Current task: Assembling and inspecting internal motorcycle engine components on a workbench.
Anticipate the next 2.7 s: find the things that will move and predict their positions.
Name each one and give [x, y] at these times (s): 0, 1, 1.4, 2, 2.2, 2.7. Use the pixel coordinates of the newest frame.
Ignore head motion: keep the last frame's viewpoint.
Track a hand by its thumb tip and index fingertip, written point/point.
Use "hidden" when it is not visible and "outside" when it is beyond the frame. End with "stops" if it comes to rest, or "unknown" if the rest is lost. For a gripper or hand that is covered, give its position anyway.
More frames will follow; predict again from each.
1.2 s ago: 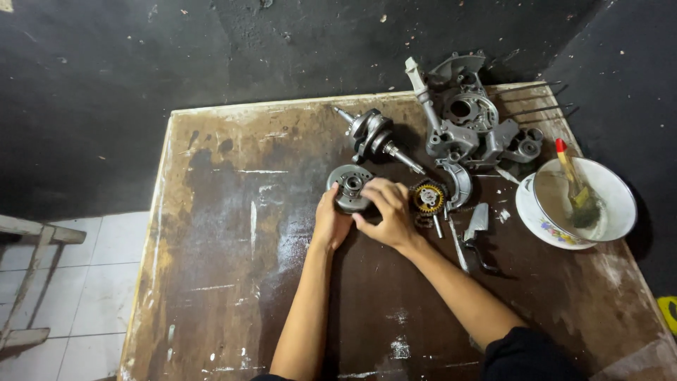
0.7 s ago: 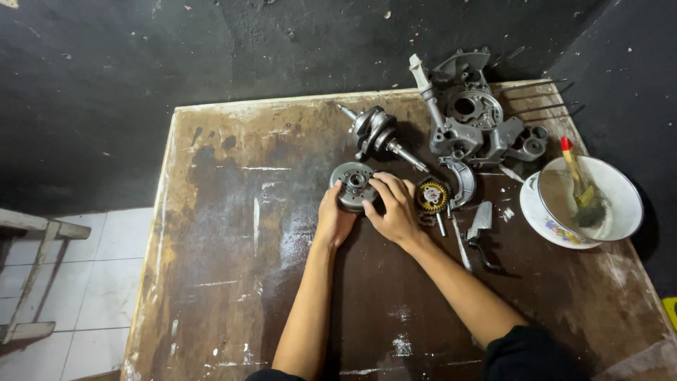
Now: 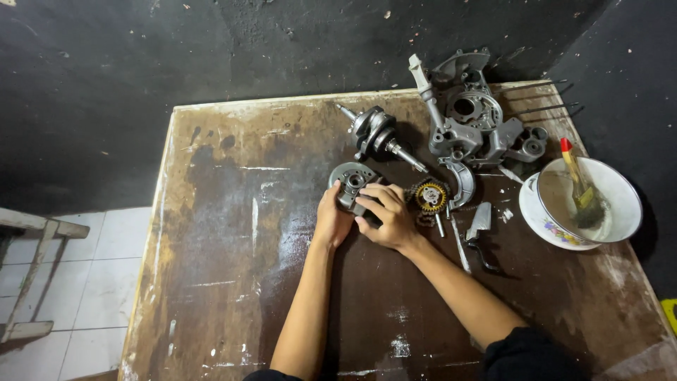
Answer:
right hand: [358, 219]/[358, 200] [365, 203]/[368, 187] [357, 215]/[359, 196] [356, 213]/[358, 195] [358, 213]/[359, 195] [363, 199]/[366, 183]

